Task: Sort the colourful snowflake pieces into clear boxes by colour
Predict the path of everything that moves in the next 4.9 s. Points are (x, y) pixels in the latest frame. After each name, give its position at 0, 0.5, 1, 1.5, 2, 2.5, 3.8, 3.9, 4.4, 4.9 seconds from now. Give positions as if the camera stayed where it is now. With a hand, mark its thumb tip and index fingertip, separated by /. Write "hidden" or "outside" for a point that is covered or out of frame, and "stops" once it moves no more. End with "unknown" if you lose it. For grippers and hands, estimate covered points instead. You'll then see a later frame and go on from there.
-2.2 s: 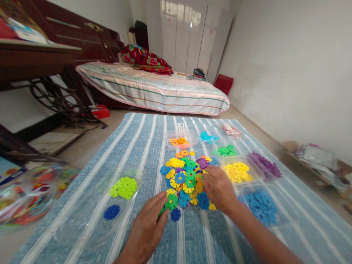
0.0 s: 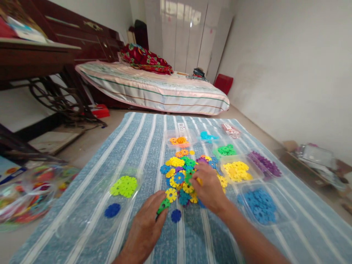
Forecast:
left hand: (165, 208)/(168, 195) (163, 208)/(164, 191) (165, 207)/(163, 188) (166, 206)/(166, 191) (166, 206)/(167, 194) (167, 206)/(167, 196) stops
right hand: (194, 176)/(192, 181) (175, 194)/(173, 190) (183, 186)/(183, 192) (200, 172)/(201, 170) (201, 186)/(199, 180) (207, 184)/(204, 187) (214, 174)/(213, 170) (200, 183)/(200, 178) (196, 185)/(195, 181) (204, 181)/(202, 185)

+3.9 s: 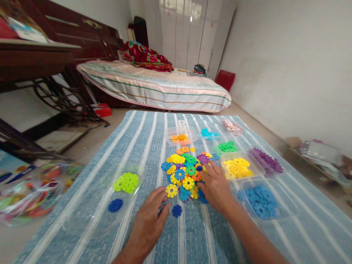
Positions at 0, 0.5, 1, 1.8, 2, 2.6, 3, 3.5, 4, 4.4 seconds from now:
yellow snowflake piece: hidden hidden hidden (185, 184) (184, 183) (235, 166) hidden hidden hidden hidden
right hand: (201, 180)/(200, 175) (197, 181)/(195, 178) (204, 178)/(202, 181) (182, 191)/(185, 182) (183, 189)/(183, 183) (232, 164)/(231, 164) (185, 190)/(187, 183) (196, 173)/(195, 178) (197, 169)/(199, 169) (192, 175)/(191, 176)

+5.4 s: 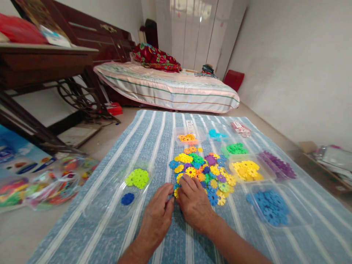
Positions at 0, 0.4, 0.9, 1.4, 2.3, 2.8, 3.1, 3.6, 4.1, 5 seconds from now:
pile of mixed-colour snowflake pieces: (202, 176) (202, 176) (202, 176) (202, 176) (203, 173) (198, 178) (199, 179) (199, 184) (201, 189) (201, 192)
left hand: (170, 198)/(173, 186) (172, 197)/(173, 187) (172, 197)/(173, 187) (172, 198)/(174, 188) (187, 174)/(182, 166) (183, 163)/(178, 157) (189, 166)/(185, 158) (199, 154)/(195, 152) (190, 172)/(187, 165) (186, 194)/(182, 183)
right hand: (179, 198)/(176, 192) (207, 169)/(204, 173) (231, 173)/(232, 179) (200, 196)/(197, 196) (202, 186)/(205, 175) (205, 158)/(210, 153) (197, 175)/(197, 167) (202, 159)/(204, 158) (207, 186)/(210, 176) (212, 175)/(209, 179)

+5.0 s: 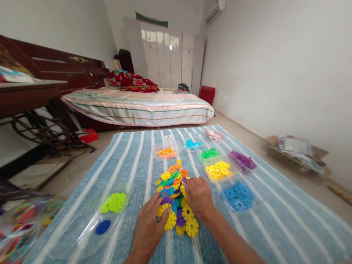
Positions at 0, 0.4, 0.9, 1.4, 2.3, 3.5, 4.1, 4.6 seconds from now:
purple snowflake piece: (185, 180) (235, 154) hidden hidden hidden hidden hidden hidden
turquoise snowflake piece: hidden hidden hidden (173, 195) (190, 141) hidden hidden hidden
left hand: (167, 209)/(163, 198) (166, 210)/(164, 200) (162, 213)/(164, 200) (161, 215)/(164, 201) (161, 215)/(164, 204) (170, 214)/(168, 209) (166, 215)/(168, 209) (165, 213)/(168, 208)
right hand: (186, 183)/(185, 187) (237, 150)/(240, 153) (175, 201)/(173, 201) (175, 195)/(173, 198) (190, 140)/(189, 142) (175, 197)/(174, 200) (224, 184)/(224, 183) (176, 211)/(173, 206)

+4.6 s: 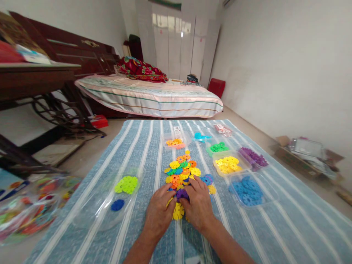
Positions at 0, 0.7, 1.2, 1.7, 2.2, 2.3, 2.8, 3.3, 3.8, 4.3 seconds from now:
purple snowflake piece: (182, 194) (251, 155) hidden hidden hidden hidden hidden hidden hidden hidden
yellow snowflake piece: hidden hidden hidden hidden hidden hidden (169, 216) (220, 166) hidden hidden
yellow snowflake piece: hidden hidden hidden hidden hidden hidden hidden (181, 211) (179, 209) (228, 163)
left hand: (174, 198)/(177, 194) (172, 196)/(175, 189) (166, 189)/(168, 182) (167, 187)/(169, 181) (159, 187)/(166, 182) (158, 187)/(166, 182) (160, 187)/(167, 184) (162, 187)/(168, 183) (163, 187)/(168, 182) (164, 186)/(169, 182)
right hand: (185, 198)/(182, 192) (250, 150)/(251, 151) (177, 219)/(175, 207) (195, 194)/(194, 198) (175, 215)/(173, 200) (170, 220)/(169, 205) (173, 228)/(165, 221) (216, 170)/(213, 164) (182, 220)/(175, 218) (223, 163)/(221, 161)

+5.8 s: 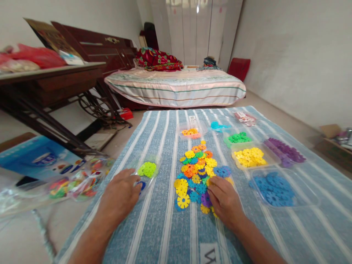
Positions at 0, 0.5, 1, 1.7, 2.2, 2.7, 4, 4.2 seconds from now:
dark blue snowflake piece: (140, 188) (135, 194) stops
dark blue snowflake piece: hidden hidden hidden (187, 183) (137, 190) hidden (138, 188) (138, 188)
yellow snowflake piece: hidden hidden hidden hidden hidden (198, 175) (249, 155) hidden
left hand: (143, 183)/(142, 184) (196, 180)/(201, 176) (199, 177)/(203, 175) (187, 182)/(189, 182) (139, 185)/(140, 188) (167, 186)/(169, 181) (199, 184)/(200, 180) (199, 182)/(201, 180)
right hand: (212, 190)/(206, 188) (212, 189)/(207, 188) (212, 188)/(206, 186) (212, 188)/(206, 188) (207, 187)/(203, 184) (200, 179)/(197, 178) (242, 155)/(242, 150) (230, 161)/(229, 159)

